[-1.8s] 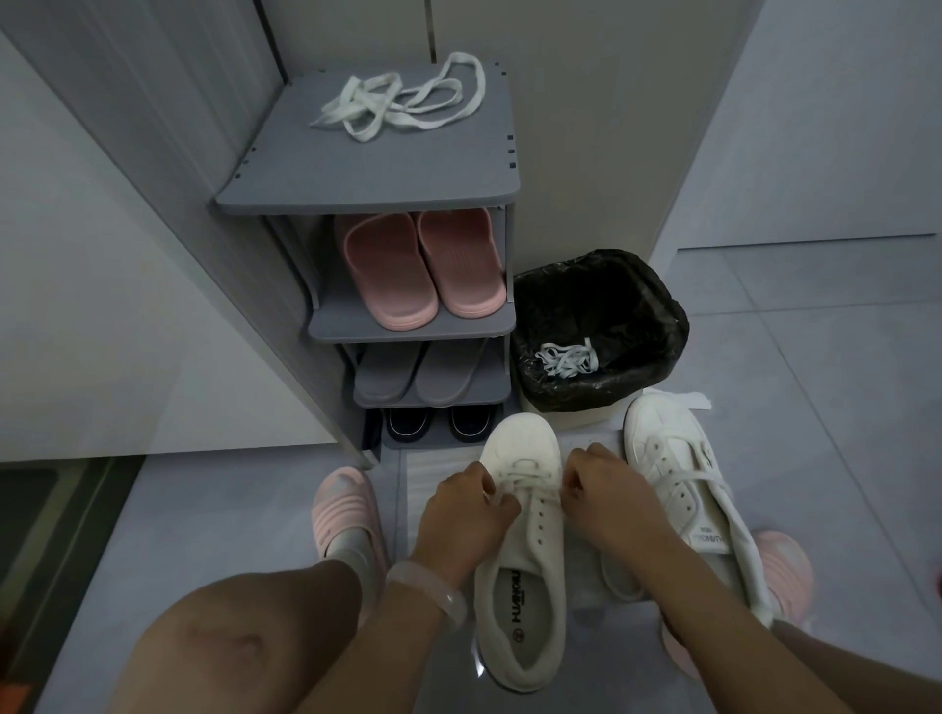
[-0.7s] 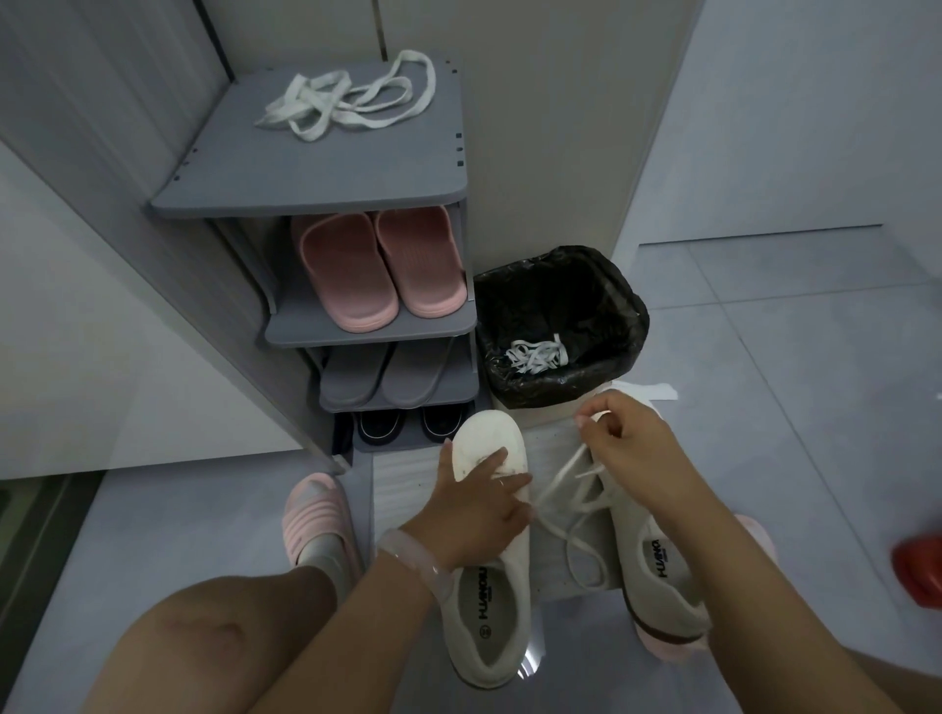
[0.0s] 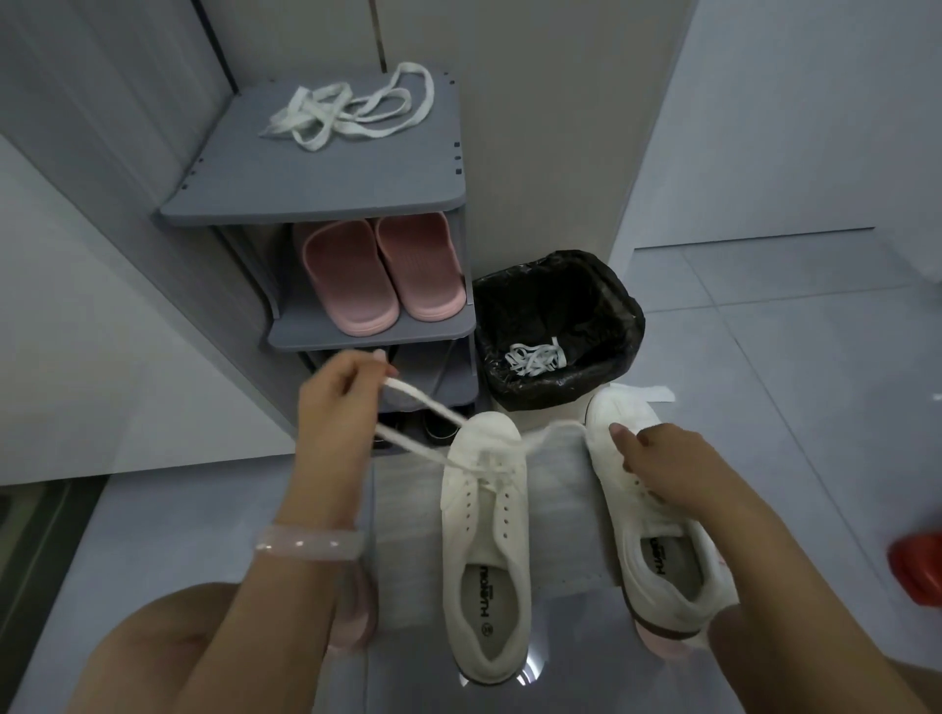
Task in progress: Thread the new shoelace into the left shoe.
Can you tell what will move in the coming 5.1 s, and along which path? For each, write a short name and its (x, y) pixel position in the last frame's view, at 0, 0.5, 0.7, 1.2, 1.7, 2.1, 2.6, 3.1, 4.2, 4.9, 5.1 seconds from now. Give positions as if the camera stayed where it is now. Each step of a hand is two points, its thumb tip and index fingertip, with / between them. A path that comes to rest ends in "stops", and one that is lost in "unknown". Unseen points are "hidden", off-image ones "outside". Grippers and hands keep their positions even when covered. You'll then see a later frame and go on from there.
flat white shoelace: (478, 461) (493, 493) (496, 492) (496, 488) (498, 489) (492, 486) (465, 473) (479, 489) (475, 474) (480, 473) (483, 477)
left hand: (379, 354)/(400, 374) (417, 458)/(415, 450) (473, 481)/(482, 485) (486, 492)/(503, 493) (497, 503)/(514, 486) (484, 493)/(501, 494) (367, 385)/(372, 396) (472, 492)/(462, 504) (464, 473)/(450, 484) (456, 440)/(465, 464) (454, 460)/(448, 492)
right hand: (612, 419)/(627, 464) (557, 439)/(545, 441) (540, 470)/(520, 480) (522, 491)/(510, 479) (507, 491)/(511, 498) (493, 522)/(487, 469) (499, 522)/(490, 473) (494, 531)/(482, 520) (474, 541)/(493, 437) (479, 548)/(507, 509) (510, 476)/(513, 459)

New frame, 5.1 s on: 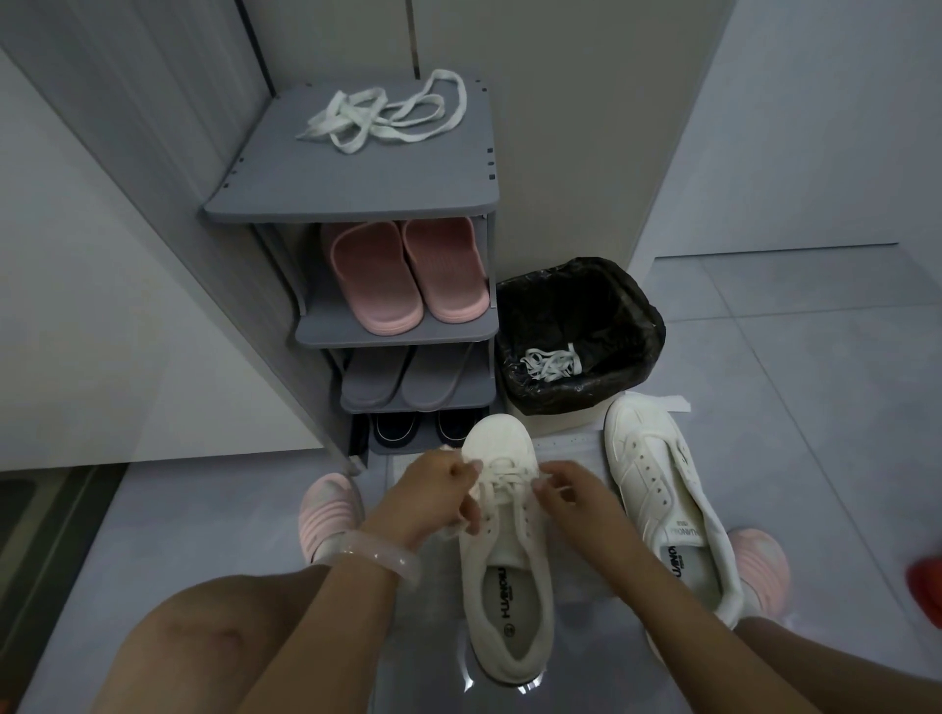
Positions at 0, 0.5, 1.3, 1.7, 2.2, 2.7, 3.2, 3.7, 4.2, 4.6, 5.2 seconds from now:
flat white shoelace: (503, 478) (517, 480) (514, 478) (515, 478) (541, 480) (538, 494) (542, 462) (548, 461) (525, 470) (522, 474) (520, 476)
left hand: (475, 460)/(468, 491) (508, 495)/(494, 493) (504, 469)/(501, 498) (492, 440)/(498, 472) (456, 470)/(471, 419) (479, 473)/(477, 478) (471, 447)/(475, 470) (457, 500)/(449, 527) (491, 476)/(501, 486) (493, 474)/(495, 476) (487, 486)/(483, 495)
right hand: (530, 479)/(532, 462) (538, 481)/(531, 493) (507, 512)/(519, 449) (506, 521)/(523, 453) (658, 360)/(640, 368) (659, 431)/(665, 424) (600, 387)/(590, 370) (630, 370)/(616, 334) (561, 461)/(545, 448) (523, 491)/(512, 484) (522, 498)/(504, 486)

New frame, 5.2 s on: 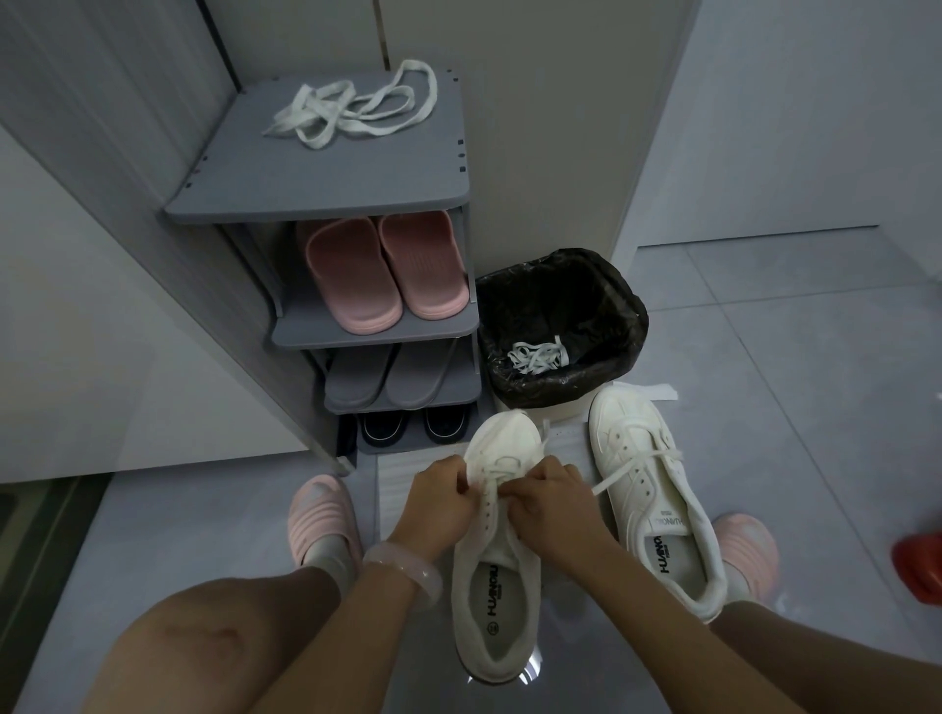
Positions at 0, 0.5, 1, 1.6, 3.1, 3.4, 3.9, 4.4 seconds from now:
flat white shoelace: (503, 471) (502, 471) (497, 470) (519, 471) (508, 495) (511, 491) (537, 482) (515, 492)
left hand: (472, 483)/(466, 492) (480, 481)/(472, 496) (481, 493)/(470, 475) (492, 468)/(491, 473) (445, 486)/(457, 470) (515, 522)/(483, 517) (490, 512)/(476, 516) (481, 470)/(487, 484)
right hand: (506, 493)/(488, 482) (494, 498)/(484, 483) (508, 483)/(498, 491) (486, 513)/(482, 507) (566, 462)/(547, 451) (520, 487)/(527, 488) (771, 347)/(769, 352) (538, 485)/(540, 479)

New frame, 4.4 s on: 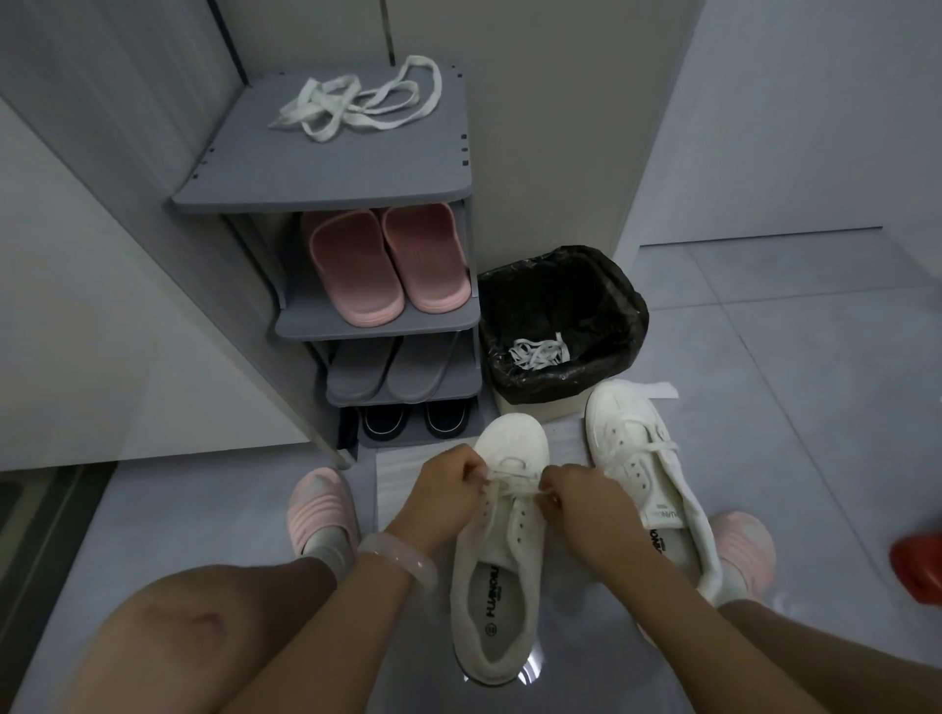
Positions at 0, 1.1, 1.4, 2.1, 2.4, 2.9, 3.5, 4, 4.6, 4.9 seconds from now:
flat white shoelace: (514, 484) (515, 486) (515, 480) (524, 469) (524, 466) (564, 474) (507, 468) (506, 472) (514, 477) (527, 471)
left hand: (480, 463)/(486, 476) (492, 491)/(475, 496) (497, 510)/(480, 494) (472, 494)/(471, 483) (475, 488)/(476, 479) (527, 468)/(529, 451) (376, 348)/(382, 373) (460, 447)/(456, 402) (510, 449)/(534, 467) (541, 466)/(552, 478)
right hand: (536, 477)/(538, 472) (540, 493)/(537, 527) (546, 475)/(530, 505) (567, 429)/(557, 458) (568, 443)/(552, 464) (589, 497)/(616, 520) (682, 356)/(639, 381) (573, 400)/(560, 376) (567, 447)/(543, 409) (528, 463)/(509, 448)

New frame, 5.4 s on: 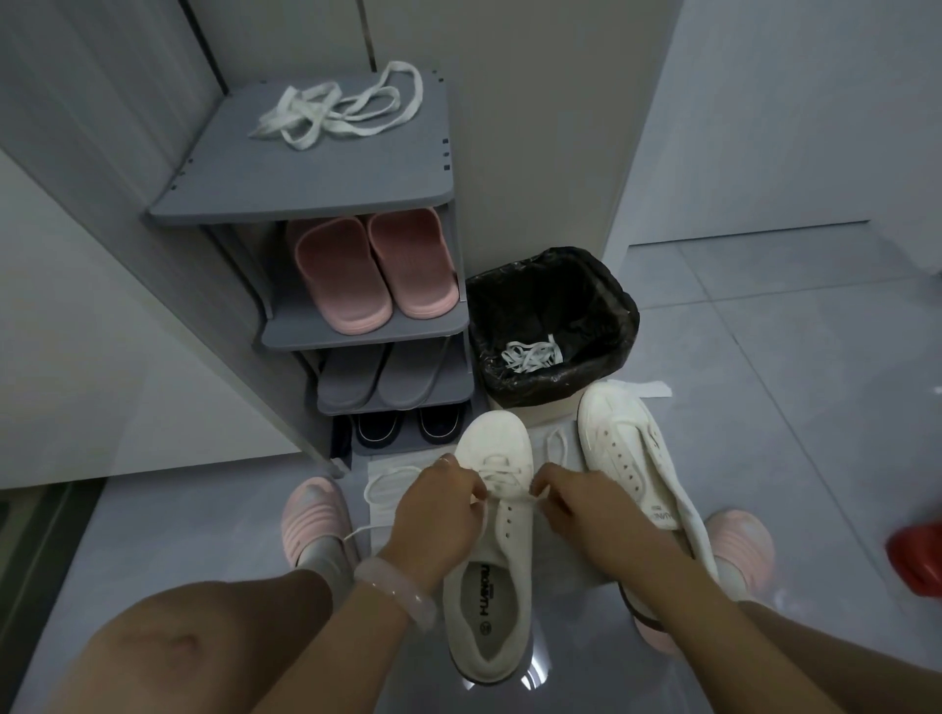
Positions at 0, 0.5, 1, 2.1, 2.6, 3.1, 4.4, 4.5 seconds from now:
flat white shoelace: (505, 484) (500, 478) (501, 482) (466, 481) (496, 485) (482, 483) (498, 482) (494, 483)
left hand: (478, 482)/(492, 476) (492, 495)/(509, 491) (512, 507)/(520, 503) (383, 398)/(401, 421) (477, 492)/(467, 503) (448, 423)/(453, 445) (492, 515)/(468, 516) (489, 506)/(469, 515)
right hand: (542, 487)/(531, 483) (553, 587)/(539, 548) (517, 501)/(516, 506) (481, 560)/(505, 442) (491, 545)/(528, 434) (489, 544)/(512, 442) (532, 488)/(522, 469) (545, 469)/(536, 446)

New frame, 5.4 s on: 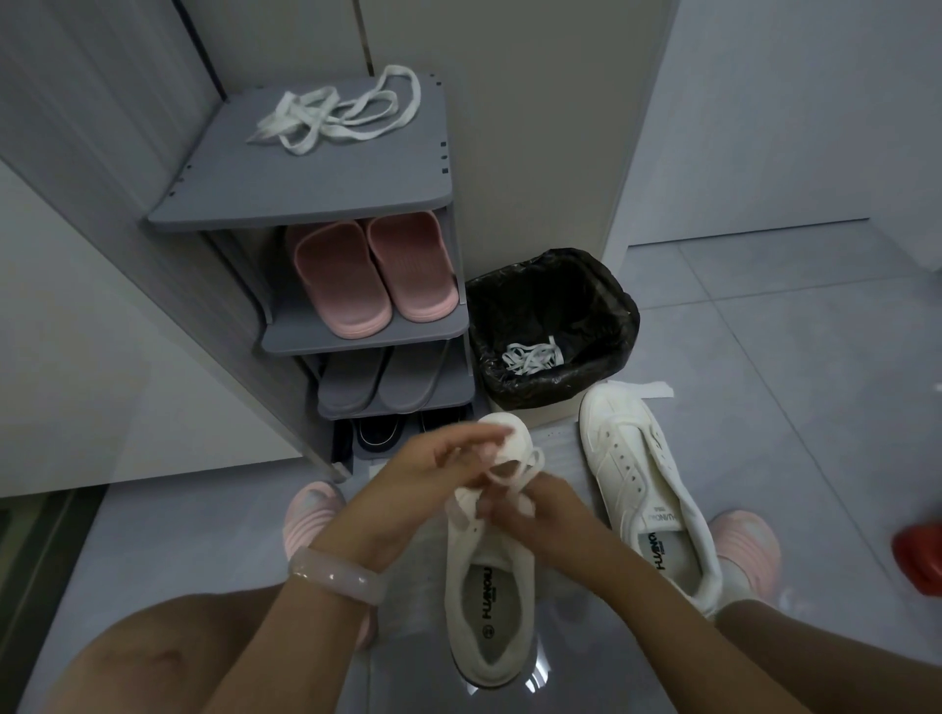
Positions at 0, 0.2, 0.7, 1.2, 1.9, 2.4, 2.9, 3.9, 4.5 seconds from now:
left hand: (493, 444)/(517, 432) (471, 475)/(479, 447) (471, 465)/(468, 482) (451, 431)/(458, 448) (486, 470)/(499, 492) (477, 453)/(500, 460) (481, 471)/(498, 484) (489, 479)/(491, 490) (466, 499)/(467, 503)
right hand: (479, 494)/(473, 504) (619, 360)/(598, 381) (612, 439)/(620, 421) (598, 369)/(588, 374) (566, 383)/(535, 361) (537, 451)/(526, 417) (532, 462)/(512, 454) (489, 483)/(485, 487) (494, 494)/(486, 506)

